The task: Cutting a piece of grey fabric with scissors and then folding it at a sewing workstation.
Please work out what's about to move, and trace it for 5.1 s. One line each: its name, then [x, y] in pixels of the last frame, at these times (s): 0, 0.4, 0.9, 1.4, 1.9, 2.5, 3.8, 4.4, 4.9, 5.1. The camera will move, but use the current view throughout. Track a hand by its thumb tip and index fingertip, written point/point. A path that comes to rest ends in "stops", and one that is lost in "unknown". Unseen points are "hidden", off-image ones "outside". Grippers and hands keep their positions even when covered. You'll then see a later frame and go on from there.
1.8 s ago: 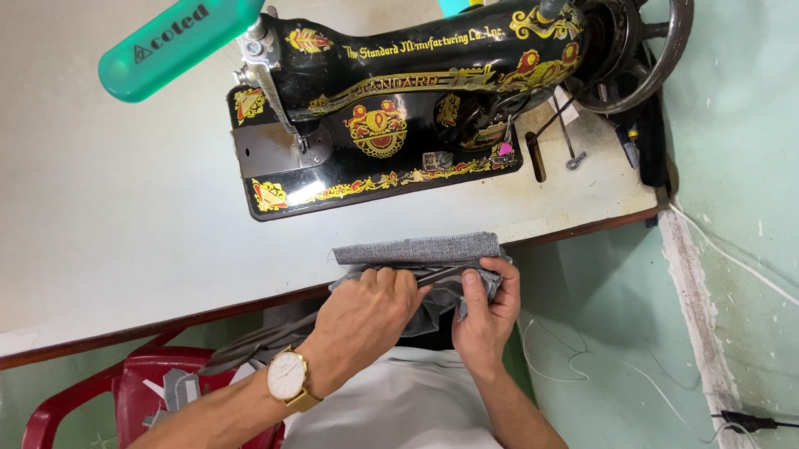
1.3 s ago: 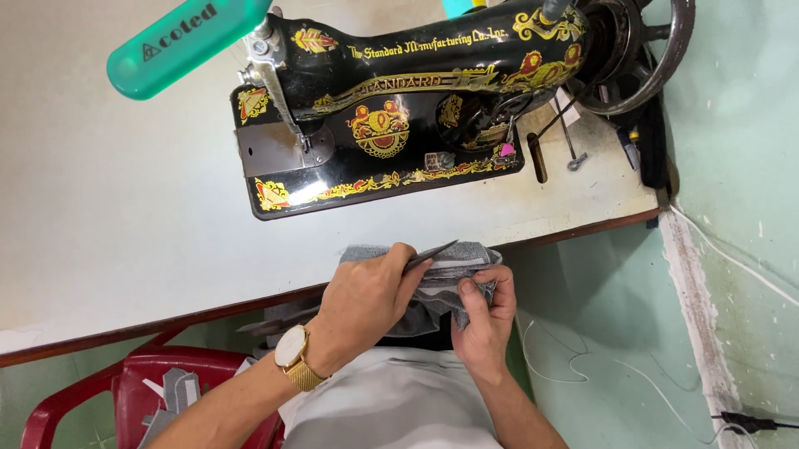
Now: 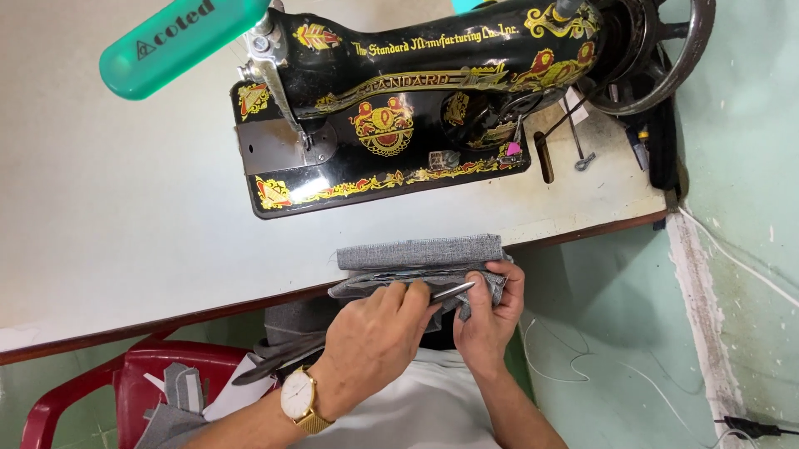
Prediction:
grey fabric piece with white interfacing: [424, 268] [425, 269] [425, 273] [424, 276] [427, 277] [436, 283] [421, 277] [420, 278] [423, 278] [430, 282]
left hand: [434, 306]/[416, 296] [431, 303]/[408, 300] [437, 301]/[410, 309] [437, 297]/[404, 309] [436, 305]/[408, 297] [432, 274]/[412, 258] [429, 307]/[405, 310] [431, 305]/[404, 319] [435, 308]/[402, 320] [437, 297]/[414, 269]
right hand: [477, 280]/[489, 272] [475, 283]/[490, 276] [471, 288]/[484, 281] [466, 289]/[482, 283] [471, 284]/[483, 274] [465, 287]/[476, 281] [472, 289]/[485, 286] [465, 294]/[478, 290] [470, 285]/[481, 279] [469, 288]/[480, 282]

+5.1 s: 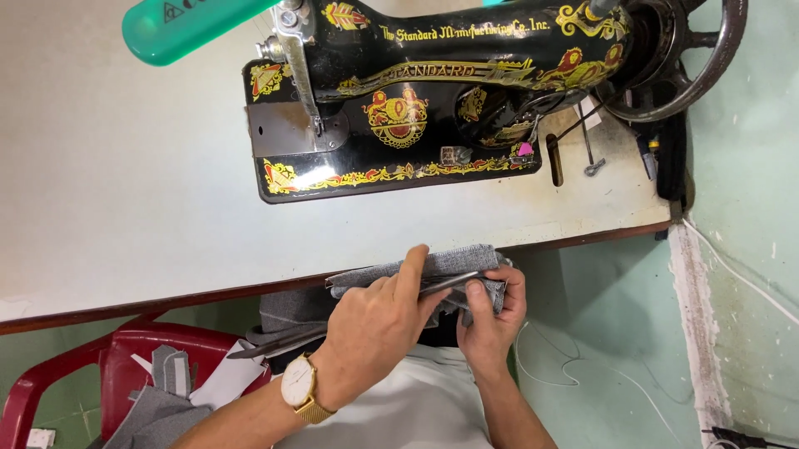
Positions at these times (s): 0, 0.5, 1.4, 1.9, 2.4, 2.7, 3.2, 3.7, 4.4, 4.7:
large dark tailor's scissors: [332, 324] [335, 314] [340, 344] [342, 342] [341, 341] [326, 344] [316, 327] [312, 325] [316, 320] [317, 317]
left hand: [444, 292]/[422, 263] [439, 271]/[413, 268] [436, 302]/[412, 309] [441, 303]/[414, 317] [439, 304]/[414, 302] [430, 304]/[406, 308] [421, 292]/[402, 294] [394, 294]/[401, 287] [415, 300]/[395, 317] [427, 302]/[395, 316]
right hand: [475, 285]/[486, 281] [472, 287]/[482, 284] [471, 291]/[481, 290] [468, 292]/[478, 295] [467, 288]/[476, 288] [470, 285]/[481, 277] [472, 285]/[481, 281] [472, 294]/[480, 294] [476, 307]/[482, 306] [476, 306]/[484, 307]

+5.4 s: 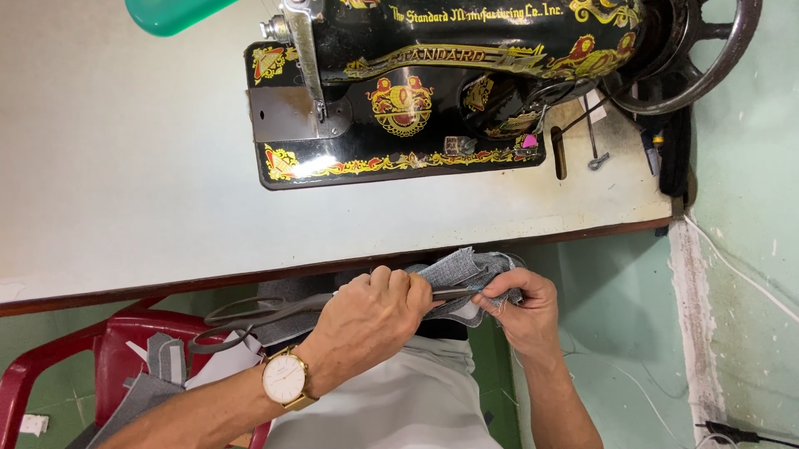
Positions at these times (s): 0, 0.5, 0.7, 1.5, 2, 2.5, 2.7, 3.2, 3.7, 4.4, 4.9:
large dark tailor's scissors: [320, 307] [320, 306] [320, 295] [449, 286] [446, 274] [350, 322] [351, 334] [351, 335] [352, 337] [351, 332] [332, 337]
grey fabric piece with white interfacing: [449, 281] [452, 280] [453, 279] [472, 278] [469, 281] [444, 273] [441, 272] [443, 272] stops
left hand: [430, 293]/[403, 299] [417, 283]/[402, 308] [418, 292]/[406, 286] [460, 295]/[435, 295] [457, 282]/[443, 283] [451, 300]/[431, 290] [449, 304]/[427, 305] [450, 301]/[423, 305] [452, 304]/[424, 314] [451, 303]/[421, 311] [445, 304]/[415, 314]
right hand: [476, 298]/[489, 295] [477, 296]/[489, 293] [475, 297]/[488, 292] [484, 291]/[496, 292] [481, 289]/[498, 290] [487, 284]/[496, 283] [487, 284]/[496, 283] [484, 287]/[495, 288] [480, 288]/[490, 289] [480, 291]/[491, 294] [496, 282]/[507, 283]

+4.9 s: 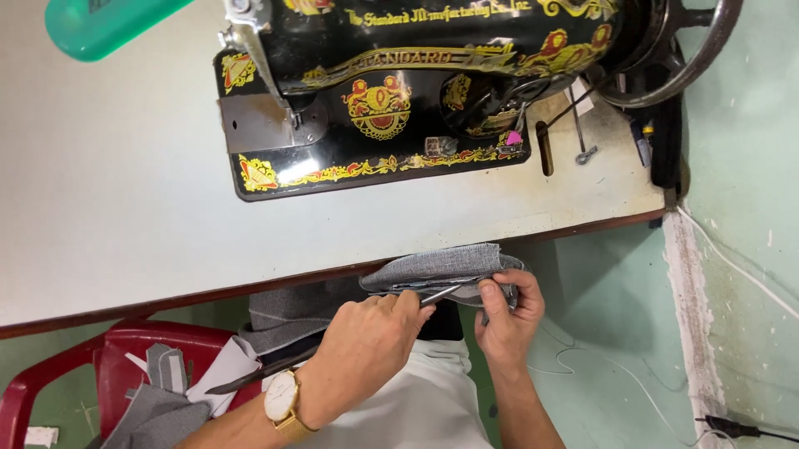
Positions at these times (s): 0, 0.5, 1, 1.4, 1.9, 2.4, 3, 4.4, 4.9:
large dark tailor's scissors: [318, 349] [569, 236] [651, 166] stops
grey fabric piece with white interfacing: [437, 274] [478, 328] [500, 338] [520, 331] [433, 281] [384, 283] [395, 281] [444, 269] [431, 262]
left hand: [431, 311]/[402, 323] [638, 133]/[622, 172] [676, 27]/[633, 43] [729, 98]/[675, 78] [449, 258]/[443, 258] [400, 248]/[398, 248] [401, 256]/[413, 254] [425, 258]/[435, 244] [410, 260]/[429, 251]
right hand: [486, 285]/[498, 286] [522, 354]/[526, 347] [538, 370]/[541, 362] [578, 361]/[574, 351] [501, 248]/[463, 220] [429, 271]/[408, 227] [432, 257]/[425, 256] [461, 242]/[453, 228] [443, 238]/[448, 220]

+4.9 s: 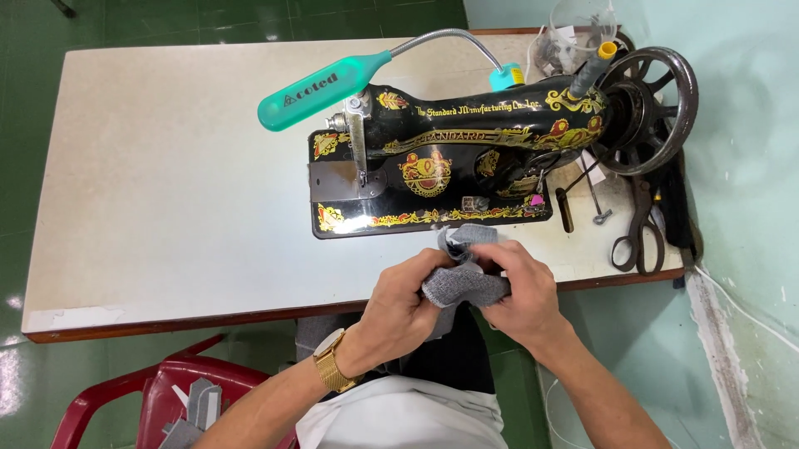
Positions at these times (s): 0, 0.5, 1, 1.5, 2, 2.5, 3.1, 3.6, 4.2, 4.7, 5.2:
grey fabric piece with white interfacing: [459, 284] [439, 263] [475, 304] [471, 325] [451, 319] [454, 322] [456, 329] [465, 312] [488, 284] [511, 300] [475, 276]
left hand: [443, 281]/[458, 272] [396, 259]/[400, 225] [396, 279]/[394, 237] [436, 296]/[457, 250] [424, 292]/[442, 292] [452, 305]/[455, 315] [450, 329]/[466, 321] [442, 289]/[449, 287] [510, 360]/[505, 337] [466, 278]/[457, 283] [460, 289]/[432, 252]
right hand: [469, 269]/[473, 251] [468, 285]/[522, 236] [543, 263]/[537, 237] [501, 278]/[485, 270] [479, 297]/[452, 290] [471, 293]/[464, 299] [466, 324]/[469, 306] [479, 292]/[483, 291] [531, 253]/[540, 255] [544, 262]/[573, 250] [509, 237]/[522, 222]

